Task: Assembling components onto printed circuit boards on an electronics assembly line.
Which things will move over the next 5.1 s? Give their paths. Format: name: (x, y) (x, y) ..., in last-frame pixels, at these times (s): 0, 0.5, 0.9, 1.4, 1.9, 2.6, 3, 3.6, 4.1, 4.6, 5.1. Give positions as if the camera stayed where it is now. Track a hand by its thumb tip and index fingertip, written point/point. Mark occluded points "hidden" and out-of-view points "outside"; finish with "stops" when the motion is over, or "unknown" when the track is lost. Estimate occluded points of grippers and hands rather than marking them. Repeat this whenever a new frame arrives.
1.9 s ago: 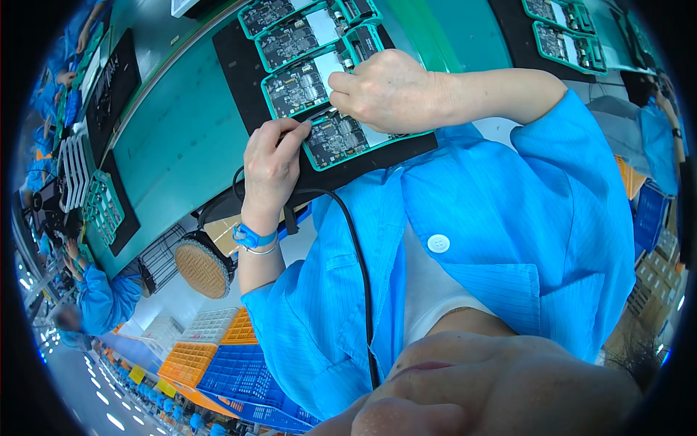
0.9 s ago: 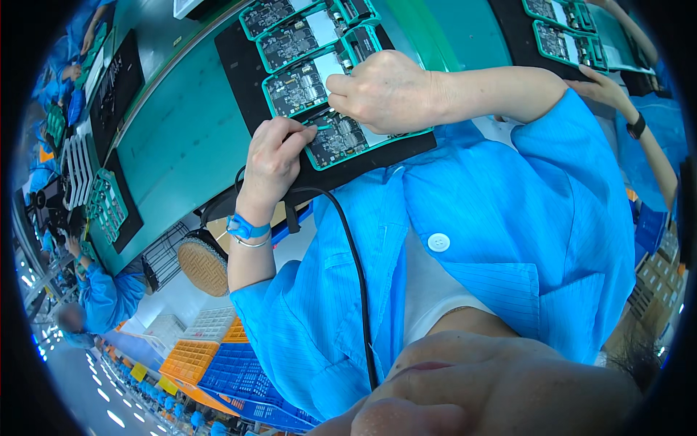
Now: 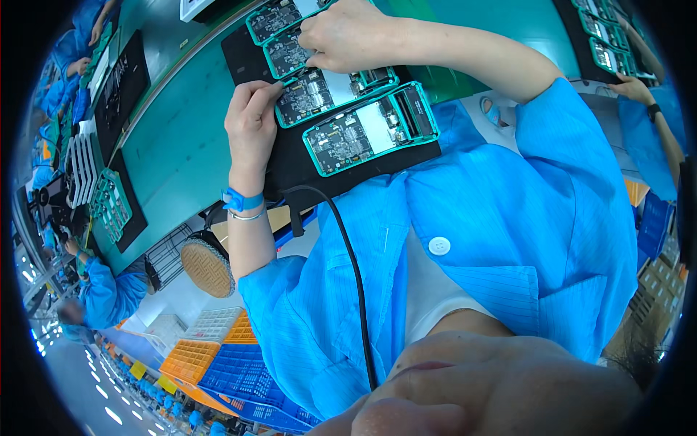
metal tweezers: (302, 70) (299, 74) (299, 73) (296, 72) (293, 73) (295, 74) (296, 74) (296, 75) (296, 69) (289, 28) (290, 37)
green-tipped pry stick: (288, 83) (286, 86) (284, 85) (279, 84) (277, 85) (277, 84) (279, 85) (282, 88) (287, 89) (271, 42) (277, 47)
left hand: (275, 94)/(278, 88) (273, 98)/(278, 92) (273, 100)/(278, 92) (272, 100)/(278, 92) (271, 100)/(277, 92) (272, 96)/(274, 93) (272, 98)/(274, 92) (271, 100)/(277, 93) (267, 92)/(272, 87) (263, 48)/(262, 43) (270, 54)/(272, 50)
right hand: (315, 56)/(326, 46) (317, 55)/(316, 50) (315, 57)/(314, 51) (312, 61)/(311, 51) (313, 64)/(307, 56) (313, 62)/(310, 53) (315, 62)/(316, 52) (311, 64)/(308, 56) (309, 52)/(310, 42) (305, 12)/(312, 4) (305, 26)/(308, 17)

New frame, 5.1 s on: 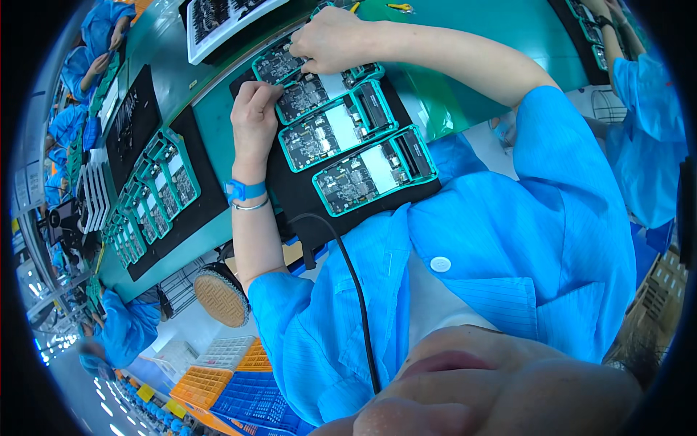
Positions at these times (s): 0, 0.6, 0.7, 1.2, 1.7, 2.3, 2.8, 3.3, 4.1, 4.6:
metal tweezers: (295, 76) (296, 77) (295, 77) (297, 78) (287, 45) (274, 45) (275, 51) (277, 52) (441, 83) (408, 85)
green-tipped pry stick: (283, 87) (281, 88) (282, 87) (288, 87) (259, 67) (264, 62) (265, 62) (267, 60) (253, 157) (253, 163)
left hand: (277, 94)/(278, 90) (275, 96)/(278, 92) (275, 95)/(278, 91) (276, 95)/(278, 92) (251, 75)/(251, 71) (258, 65)/(257, 61) (256, 69)/(260, 65) (257, 68)/(259, 64) (261, 162)/(249, 153) (284, 173)/(264, 159)
right hand: (310, 64)/(311, 54) (309, 68)/(307, 55) (308, 67)/(306, 55) (310, 66)/(310, 55) (299, 45)/(303, 33) (285, 37)/(291, 26) (286, 43)/(292, 31) (288, 41)/(289, 33) (421, 89)/(418, 88) (396, 111)/(399, 105)

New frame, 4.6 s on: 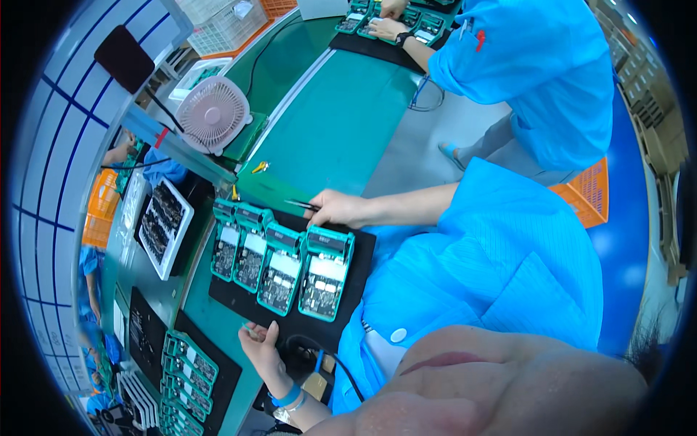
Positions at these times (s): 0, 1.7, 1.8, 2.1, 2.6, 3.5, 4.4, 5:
black tray with four green circuit board housings: (283, 272) (223, 376) stops
black tray with four green circuit board housings: (196, 371) (196, 371) (184, 422) (186, 434) (202, 426) (201, 434) (209, 410) (209, 410)
metal tweezers: (304, 205) (168, 345) (167, 345) (171, 360) (185, 380) (225, 427) (202, 408) (138, 365)
green-tipped pry stick: (247, 328) (213, 421) (209, 422) (210, 422) outside (197, 425) (181, 407) (162, 393)
left hand: (273, 323)/(254, 321) (206, 418)/(210, 417) (204, 416)/(208, 415) (208, 413)/(210, 415) outside/(213, 428) (205, 427)/(203, 428) (187, 409)/(184, 410) (161, 393)/(163, 391)
right hand: (310, 228)/(310, 222) (174, 358)/(179, 354) (170, 357)/(175, 353) (180, 368)/(180, 364) outside/(233, 425) (226, 432)/(235, 431) (198, 408)/(195, 401) (142, 368)/(136, 364)

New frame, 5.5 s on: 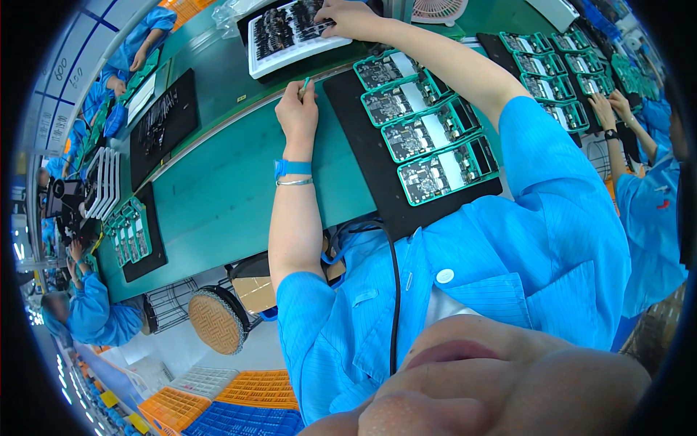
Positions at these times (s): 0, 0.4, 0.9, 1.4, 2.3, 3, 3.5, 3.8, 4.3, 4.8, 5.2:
metal tweezers: (323, 23) (321, 28) (313, 30) (349, 74) (366, 46) (353, 86) (359, 84) (379, 65) (380, 74) (364, 92) (404, 98)
green-tipped pry stick: (305, 86) (303, 86) (282, 80) (324, 81) (313, 84) (321, 84) (326, 81) (318, 78) (331, 82) stops
bunch of small black flex cables: hidden (313, 34) (298, 57) (337, 79) (322, 79) (333, 80) (339, 76) (332, 75) (343, 82) (348, 82) (340, 84)
left hand: (312, 82)/(308, 87) (310, 82)/(306, 88) (295, 74)/(293, 61) (339, 83)/(342, 71) (329, 83)/(335, 80) (340, 89)/(343, 83) (345, 85)/(352, 79) (342, 81)/(347, 78) (351, 87)/(355, 84) (352, 92)/(355, 83) (347, 86)/(355, 84)
right hand: (322, 33)/(321, 22) (320, 34)/(314, 23) (304, 53)/(300, 41) (353, 79)/(328, 65) (384, 49)/(384, 47) (360, 75)/(342, 74) (368, 79)/(355, 75) (388, 72)/(387, 64) (393, 75)/(393, 70) (371, 79)/(358, 74) (409, 100)/(407, 95)

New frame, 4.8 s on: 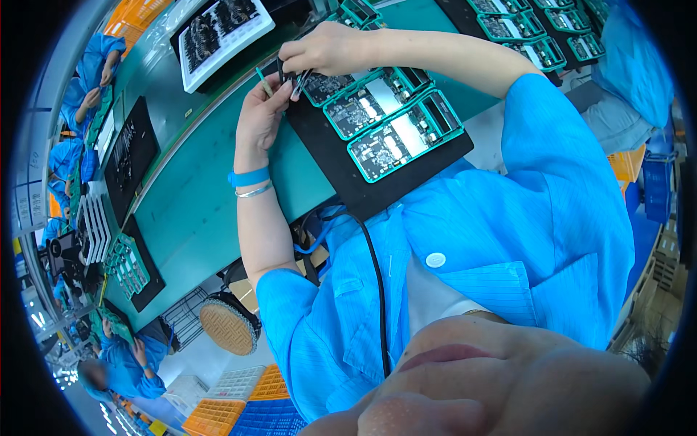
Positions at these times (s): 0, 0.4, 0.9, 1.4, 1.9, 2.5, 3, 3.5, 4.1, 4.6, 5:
metal tweezers: (302, 82) (345, 76) (345, 89) (375, 35) (436, 57) (428, 62) (399, 102) (386, 94) (392, 89) stops
green-tipped pry stick: (265, 82) (263, 81) (268, 96) (357, 131) (372, 138) (381, 145) (334, 136) (351, 157) (378, 163) stops
bunch of small black flex cables: (284, 75) (277, 80) (279, 92) hidden hidden hidden hidden hidden hidden hidden hidden
left hand: (289, 84)/(292, 73) (283, 80)/(293, 74) (282, 100)/(278, 95) (357, 128)/(357, 119) (373, 126)/(373, 122) (361, 140)/(377, 126) (347, 136)/(340, 121) (364, 144)/(354, 134) (358, 147)/(374, 125) stops
right hand: (306, 65)/(291, 65) (351, 77)/(348, 71) (358, 78)/(349, 76) (372, 49)/(378, 39) (428, 66)/(431, 61) (426, 72)/(427, 61) (414, 98)/(421, 89) (394, 100)/(403, 88) (395, 91)/(403, 81) stops

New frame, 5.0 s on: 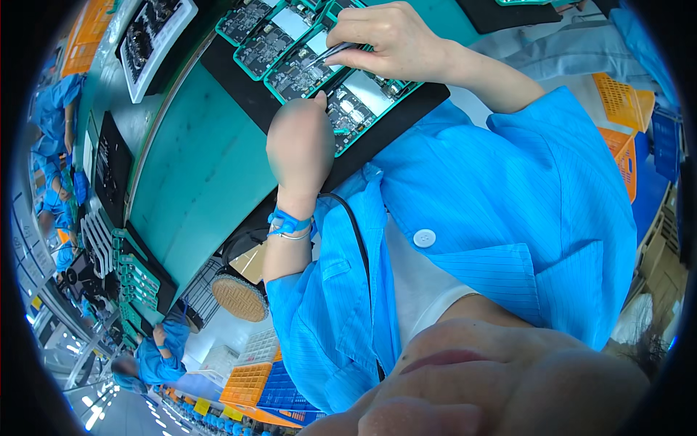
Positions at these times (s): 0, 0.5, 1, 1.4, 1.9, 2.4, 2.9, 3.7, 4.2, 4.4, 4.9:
metal tweezers: (332, 51) (332, 72) (326, 90) (326, 96) (326, 95) (328, 95) (291, 52) stops
green-tipped pry stick: (339, 132) (290, 112) (314, 106) (316, 108) (314, 108) (317, 110) (270, 75) (280, 70) (280, 69) (281, 69) (286, 71)
left hand: (313, 121)/(323, 96) (304, 114)/(291, 87) (304, 126)/(306, 112) (302, 133)/(310, 114) (304, 134)/(310, 113) (304, 133)/(314, 115) (264, 88)/(265, 82) (270, 86)/(275, 76) stops
right hand: (338, 53)/(346, 39) (350, 57)/(363, 45) (343, 78)/(353, 64) (344, 86)/(347, 68) (343, 85)/(339, 67) (344, 85)/(341, 69) (315, 40)/(320, 25) (304, 42)/(307, 28) stops

